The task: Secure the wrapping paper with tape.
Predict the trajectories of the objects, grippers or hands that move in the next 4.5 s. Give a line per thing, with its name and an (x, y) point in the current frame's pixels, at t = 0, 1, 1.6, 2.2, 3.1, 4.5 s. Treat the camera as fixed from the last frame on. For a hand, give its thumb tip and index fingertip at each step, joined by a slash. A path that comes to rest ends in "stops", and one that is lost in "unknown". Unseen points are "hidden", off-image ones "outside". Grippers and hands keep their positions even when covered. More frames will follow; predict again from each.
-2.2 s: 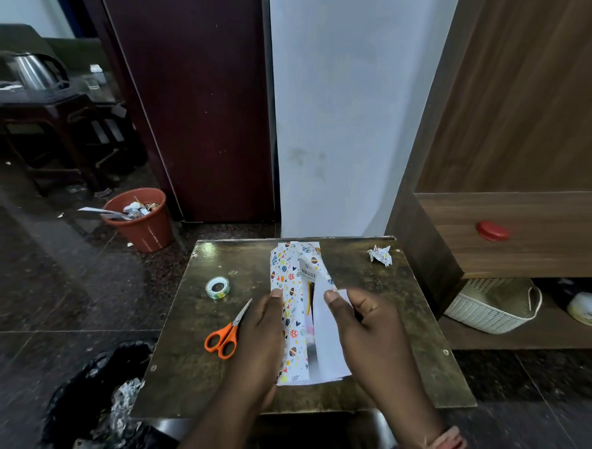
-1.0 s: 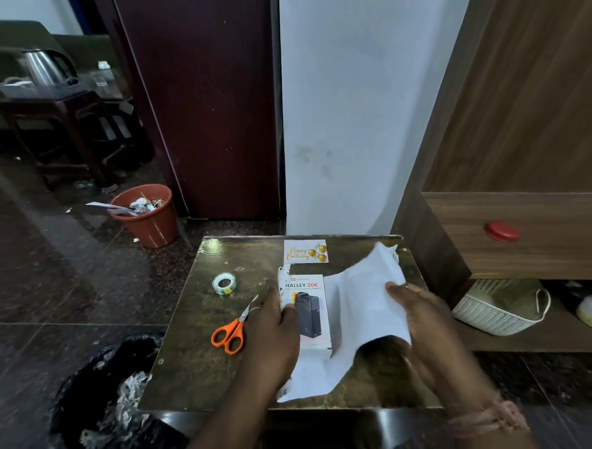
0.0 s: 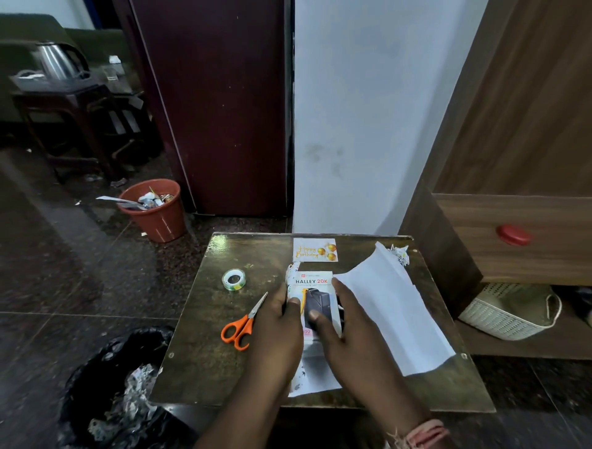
patterned wrapping paper: (375, 305) (355, 288) (358, 289) (362, 294) (307, 320) (335, 321)
white power bank box: (314, 305) (314, 314) (320, 310) (327, 309) (339, 304) (354, 302)
left hand: (295, 295)/(313, 277) (293, 314)/(306, 278) (296, 304)/(308, 275) (307, 306)/(311, 281) (289, 306)/(287, 301) (324, 301)/(325, 282)
right hand: (314, 309)/(323, 277) (325, 313)/(323, 286) (315, 321)/(323, 288) (311, 327)/(330, 285) (322, 321)/(325, 288) (337, 296)/(335, 288)

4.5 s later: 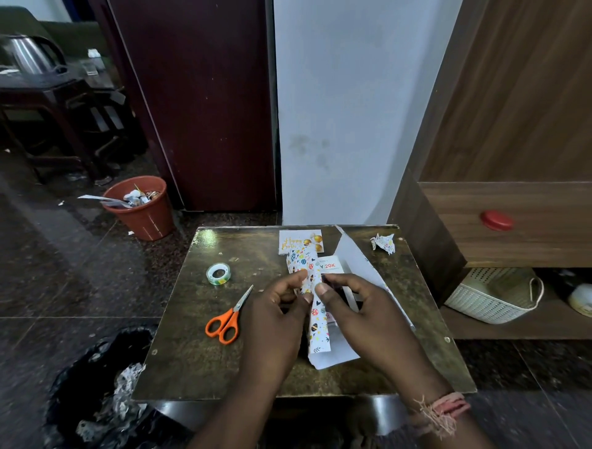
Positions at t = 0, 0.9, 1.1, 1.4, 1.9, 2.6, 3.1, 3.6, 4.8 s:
patterned wrapping paper: (319, 310) (320, 306) (321, 304) (323, 309) (323, 318) (320, 322) (313, 332) (312, 322) (305, 324)
white power bank box: (337, 291) (332, 291) (335, 291) (334, 293) (326, 296) (323, 297) (316, 300) (316, 302) (310, 300)
left hand: (309, 291)/(308, 272) (311, 293)/(307, 266) (313, 295)/(306, 264) (317, 294)/(309, 257) (316, 290)/(283, 253) (316, 290)/(305, 256) (312, 288)/(304, 255) (298, 317)/(300, 257) (308, 287)/(300, 247)
right hand: (320, 285)/(319, 278) (323, 315)/(340, 307) (324, 317)/(340, 281) (332, 311)/(334, 289) (333, 304)/(326, 284) (329, 306)/(328, 286) (331, 309)/(333, 304) (330, 308)/(330, 299) (330, 296)/(332, 285)

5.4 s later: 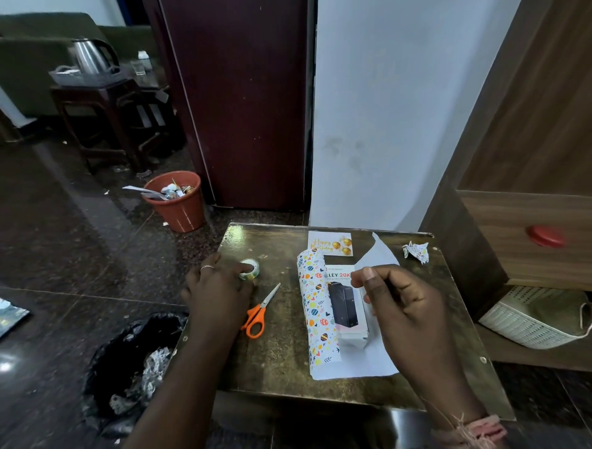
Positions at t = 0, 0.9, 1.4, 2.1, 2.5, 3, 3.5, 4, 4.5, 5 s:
small green tape roll: (249, 269) (306, 283) (320, 275) (318, 275) (319, 274) (324, 273) (334, 277) (329, 279) stops
left hand: (249, 282)/(249, 265) (302, 289)/(316, 290) (310, 282)/(323, 280) (313, 282)/(327, 278) (319, 282)/(323, 282) (317, 290)/(324, 279) (324, 295)/(325, 284) (321, 288)/(322, 272) (319, 292)/(322, 277) (310, 282)/(318, 272)
right hand: (372, 273)/(357, 285) (316, 307)/(325, 267) (322, 293)/(333, 265) (339, 285)/(337, 278) (330, 288)/(336, 270) (337, 289)/(333, 267) (340, 290)/(339, 266) (328, 295)/(335, 262) (339, 290)/(340, 263) (341, 289)/(341, 278)

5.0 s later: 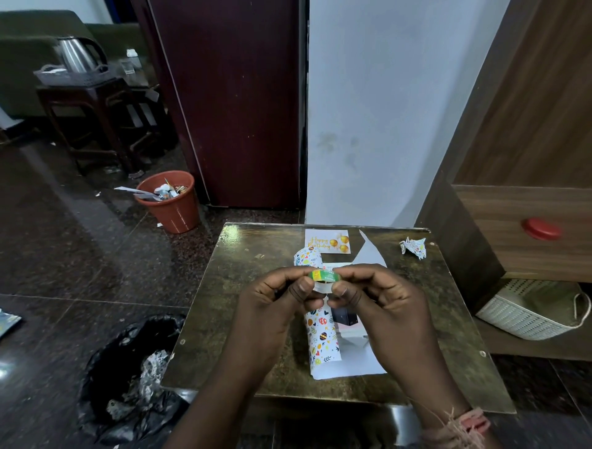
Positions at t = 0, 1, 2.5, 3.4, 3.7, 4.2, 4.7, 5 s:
small green tape roll: (324, 280) (330, 280) (322, 280) (319, 290) (315, 293) (318, 298) (311, 293) (310, 294)
left hand: (308, 281)/(316, 271) (319, 290)/(322, 264) (324, 291)/(321, 262) (311, 274)/(327, 270) (310, 276)/(325, 278) (317, 282)/(332, 284) (308, 276)/(322, 287) (310, 276)/(322, 286)
right hand: (340, 288)/(340, 277) (348, 282)/(338, 273) (343, 284)/(335, 268) (332, 291)/(324, 266) (328, 297)/(322, 276) (334, 289)/(325, 281) (317, 301)/(312, 277) (322, 297)/(311, 283)

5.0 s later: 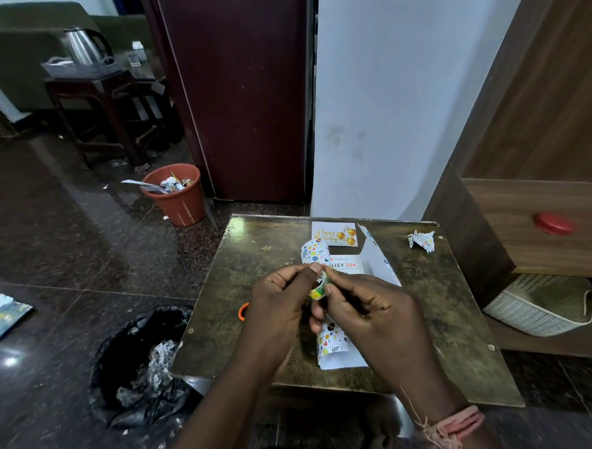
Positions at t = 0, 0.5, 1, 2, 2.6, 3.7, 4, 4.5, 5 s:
left hand: (318, 267)/(330, 277) (318, 268)/(332, 281) (316, 266)/(331, 276) (333, 293)/(342, 274) (334, 294)/(338, 277) (332, 295)/(342, 275) (331, 297)/(337, 277) (331, 299)/(336, 282) (332, 299)/(338, 285)
right hand: (331, 288)/(320, 273) (336, 285)/(326, 272) (332, 287)/(327, 268) (342, 281)/(330, 270) (342, 281)/(330, 279) (340, 281)/(334, 264) (340, 283)/(328, 273) (338, 285)/(327, 283) (339, 284)/(330, 287)

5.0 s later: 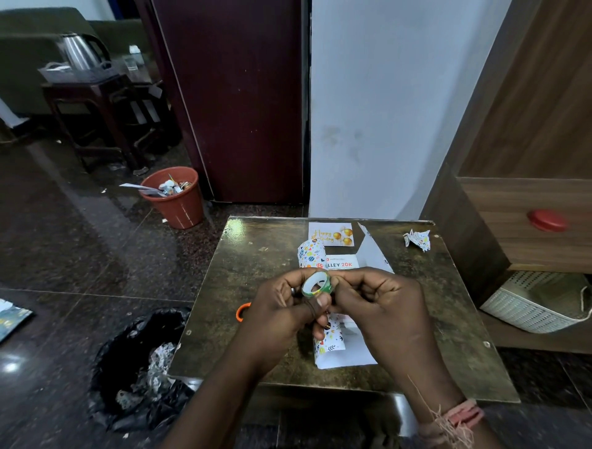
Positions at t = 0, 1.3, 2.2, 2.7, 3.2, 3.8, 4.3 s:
left hand: (328, 298)/(334, 284) (327, 296)/(333, 277) (328, 288)/(335, 267) (329, 296)/(331, 273) (325, 294)/(331, 274) (327, 300)/(333, 286) (325, 291)/(334, 275)
right hand: (334, 283)/(325, 286) (335, 282)/(325, 276) (339, 281)/(334, 274) (339, 283)/(336, 286) (339, 282)/(328, 269) (337, 281)/(329, 285) (342, 277)/(329, 270)

